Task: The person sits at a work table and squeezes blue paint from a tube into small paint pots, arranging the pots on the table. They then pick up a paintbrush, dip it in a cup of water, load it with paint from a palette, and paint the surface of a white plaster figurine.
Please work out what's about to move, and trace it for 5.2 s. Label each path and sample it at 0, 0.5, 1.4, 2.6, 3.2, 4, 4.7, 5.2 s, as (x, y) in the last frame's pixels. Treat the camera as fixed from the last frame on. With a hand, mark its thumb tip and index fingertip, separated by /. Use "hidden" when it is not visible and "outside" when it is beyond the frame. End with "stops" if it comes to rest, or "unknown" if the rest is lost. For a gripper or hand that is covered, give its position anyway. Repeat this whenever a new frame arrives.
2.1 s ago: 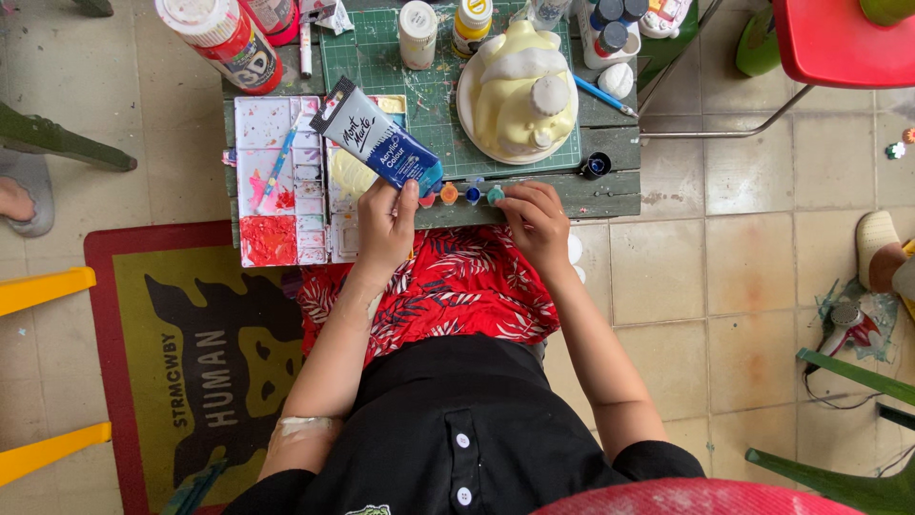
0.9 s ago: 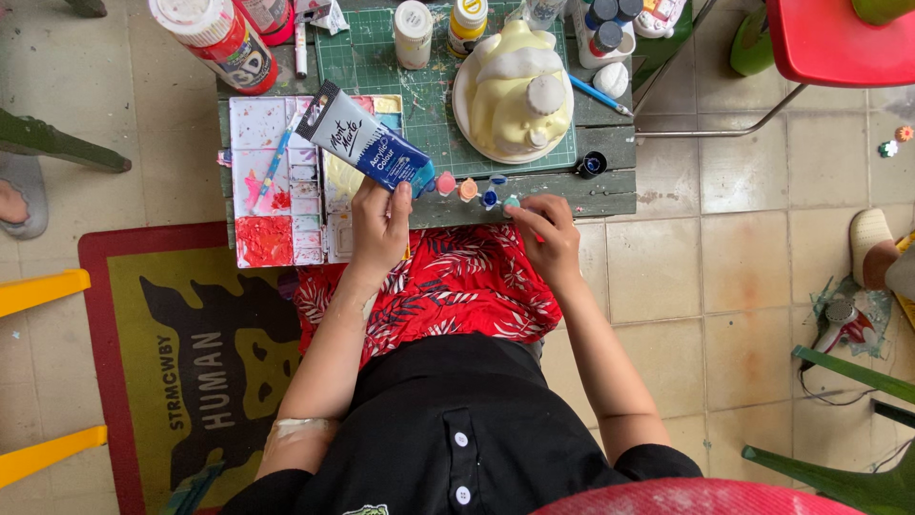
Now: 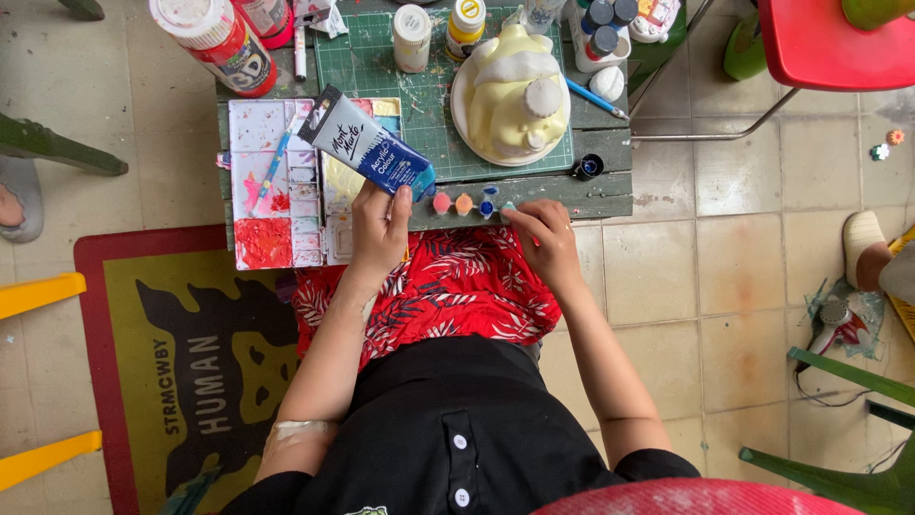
blue acrylic paint tube: (367, 143) (365, 143) (371, 146) (371, 144) (384, 141) (379, 137) (382, 148) (410, 168)
black paint tube cap: (589, 167) (589, 167) (589, 167) (589, 167) (589, 167) (589, 167) (589, 167) (538, 204)
left hand: (405, 188)/(411, 191) (404, 187)/(409, 189) (409, 190)/(414, 191) (409, 189)/(414, 188) (421, 187)/(430, 183) (414, 180)/(429, 180) (391, 187)/(419, 190) (416, 204)/(439, 197)
right hand: (517, 225)/(508, 212) (516, 223)/(509, 209) (519, 215)/(514, 203) (486, 213)/(486, 204) (485, 217)/(484, 205) (487, 205)/(484, 188) (559, 201)/(568, 183) (530, 218)/(550, 191)

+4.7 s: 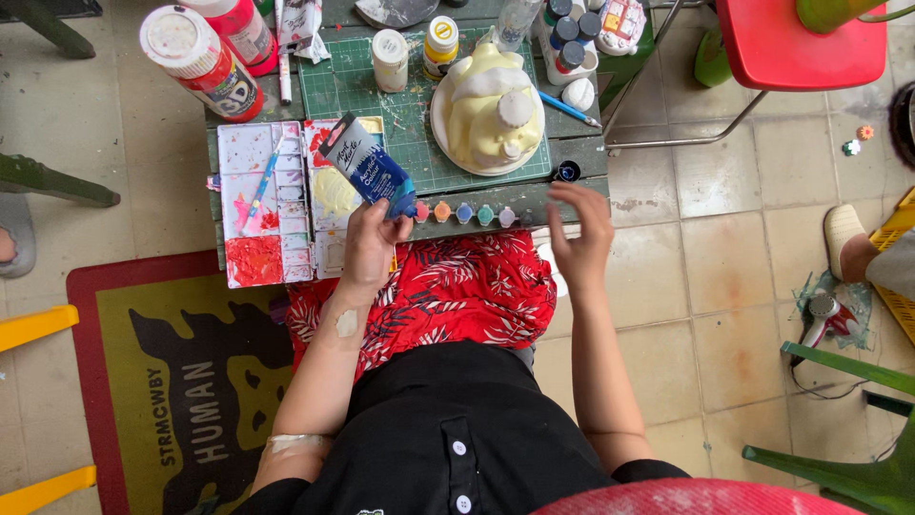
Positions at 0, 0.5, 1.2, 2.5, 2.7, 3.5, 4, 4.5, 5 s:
blue acrylic paint tube: (369, 166) (396, 183) (411, 204) (386, 216) (399, 233) (387, 217) (393, 203) (380, 170) (405, 199)
black paint tube cap: (566, 173) (523, 211) (476, 234) (460, 239) (468, 246) (455, 241) (446, 243) (434, 218) (464, 229)
left hand: (379, 203)/(406, 205) (404, 218)/(426, 209) (449, 236)/(452, 230) (429, 249)/(435, 220) (440, 261)/(434, 209) (428, 248)/(432, 224) (425, 242)/(434, 221) (415, 219)/(422, 205) (435, 235)/(443, 228)
right hand: (543, 207)/(550, 189) (516, 226)/(534, 198) (459, 250)/(478, 216) (470, 246)/(451, 247) (477, 224)/(455, 263) (464, 233)/(435, 239) (470, 229)/(435, 229) (462, 233)/(445, 229) (474, 210)/(447, 239)

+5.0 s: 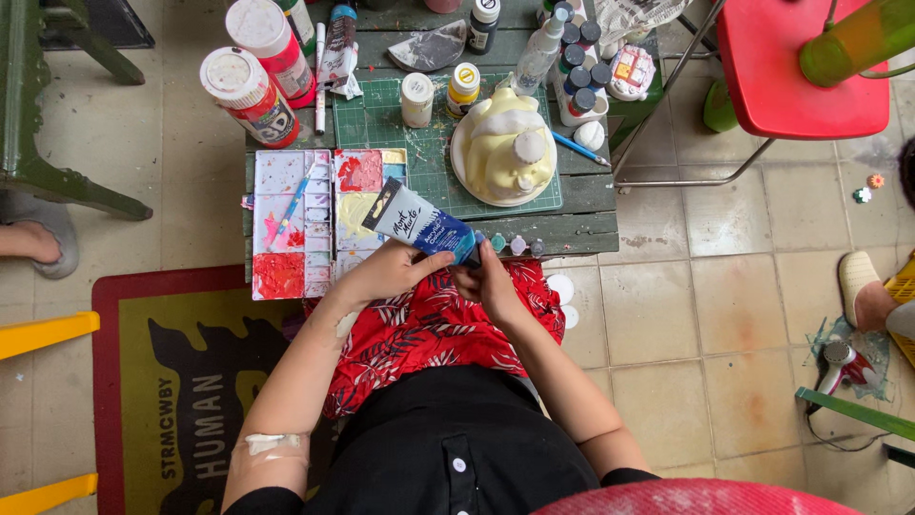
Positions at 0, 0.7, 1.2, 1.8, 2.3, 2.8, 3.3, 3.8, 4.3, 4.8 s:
blue acrylic paint tube: (422, 225) (366, 102) (358, 51) stops
black paint tube cap: (476, 256) (396, 156) (392, 90) stops
strip of small paint pots: (496, 243) (496, 243) (496, 243) (489, 242) (489, 234) (471, 236) (461, 230) (482, 240) (475, 238) (463, 236)
left hand: (447, 261)/(455, 254) (376, 145)/(374, 137) (441, 245)/(436, 217) (478, 251)/(478, 234) (473, 242)/(475, 219) (442, 249)/(438, 212) (428, 231)/(416, 194) (443, 243)/(436, 209) (439, 237)/(433, 206) (430, 239)/(420, 200)
right hand: (486, 239)/(458, 265) (487, 245)/(486, 247) (527, 258)/(540, 224) (536, 250)/(538, 245) (543, 236)/(537, 238) (544, 230)/(524, 237) (507, 249)/(517, 209) (477, 244)/(487, 224) stops

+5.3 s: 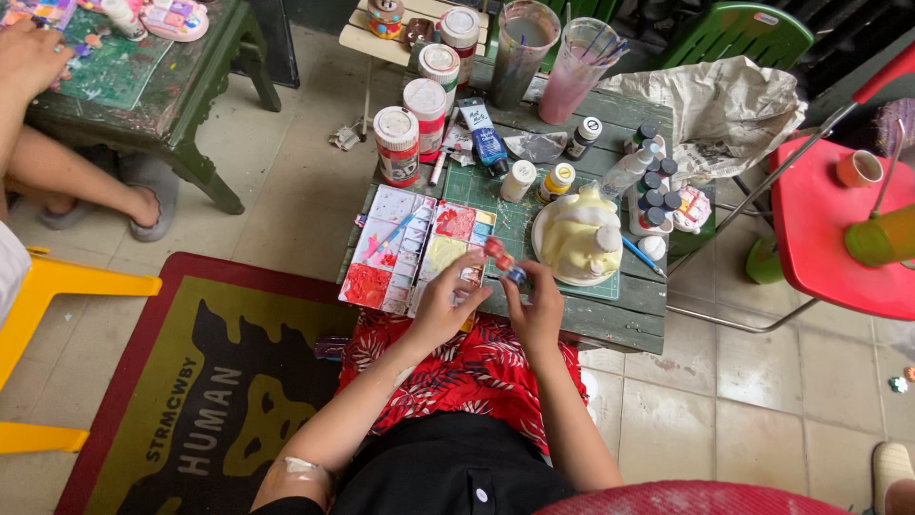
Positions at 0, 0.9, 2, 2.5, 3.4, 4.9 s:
strip of small paint pots: (513, 272) (492, 306) hidden (337, 179) stops
left hand: (487, 292)/(482, 257) (482, 318)/(487, 292) (375, 213)/(308, 159) (494, 302)/(490, 248) (494, 304)/(494, 293) (376, 246)/(372, 241)
right hand: (504, 280)/(516, 267) (525, 303)/(526, 279) (520, 306)/(516, 297) (511, 299)/(518, 273) (516, 295)/(515, 284) (521, 295)/(513, 287)

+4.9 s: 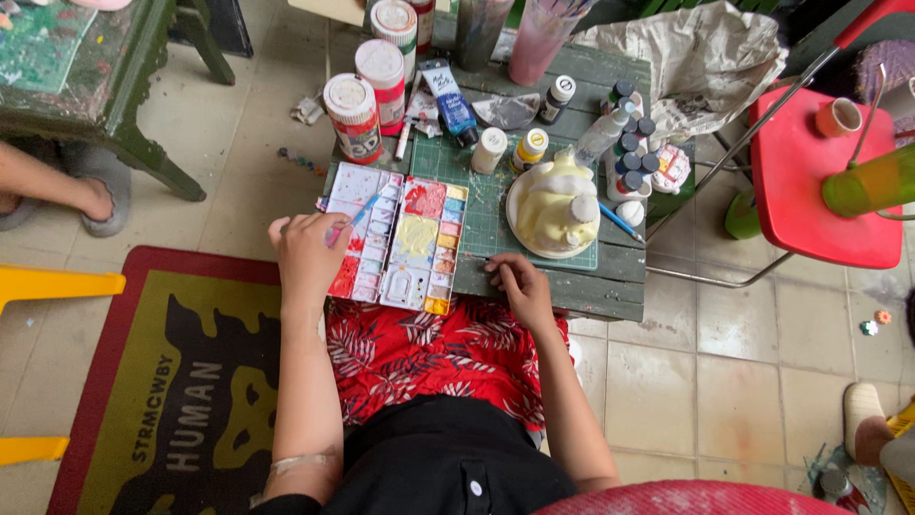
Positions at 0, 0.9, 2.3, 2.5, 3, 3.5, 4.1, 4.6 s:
blue paintbrush with white tip: (363, 212) (384, 211) (488, 279) (490, 282) stops
left hand: (348, 228)/(344, 223) (384, 220)/(373, 214) (472, 292)/(475, 283) (477, 295)/(476, 285) (471, 291)/(475, 288) (476, 298)/(477, 291) stops
right hand: (503, 268)/(493, 260) (499, 268)/(492, 260) (514, 275)/(508, 271) (515, 278)/(511, 275) (512, 282)/(509, 277) (515, 283)/(517, 288) stops

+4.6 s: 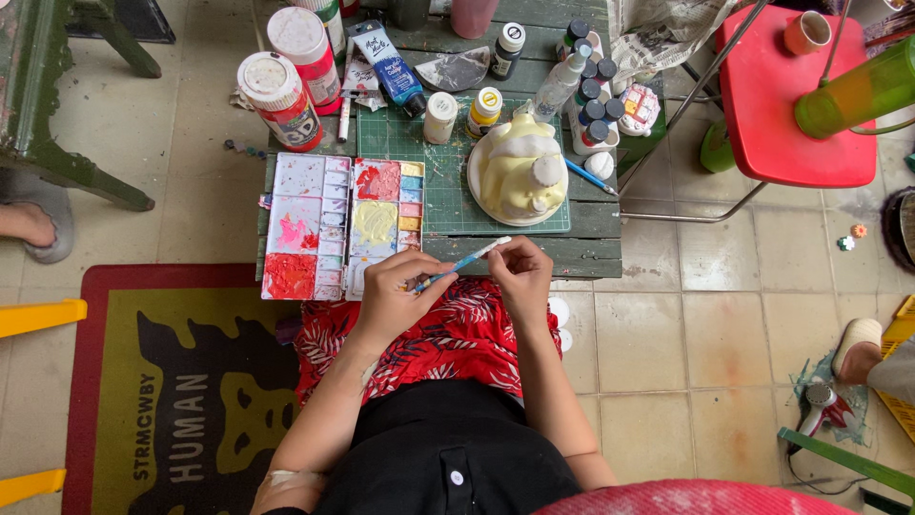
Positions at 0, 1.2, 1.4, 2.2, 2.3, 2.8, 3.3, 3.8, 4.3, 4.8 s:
left hand: (451, 275)/(447, 267) (458, 280)/(444, 279) (458, 282)/(447, 278) (456, 284)/(438, 285) (453, 282)/(441, 279) (444, 273)/(440, 255) (447, 274)/(447, 258) (441, 277)/(446, 271) stops
right hand: (493, 252)/(494, 255) (491, 255)/(491, 255) (490, 254)/(492, 252) (521, 237)/(526, 235) (531, 236)/(535, 234) (595, 242)/(601, 242) (589, 246)/(594, 232) (485, 260)/(485, 250) stops

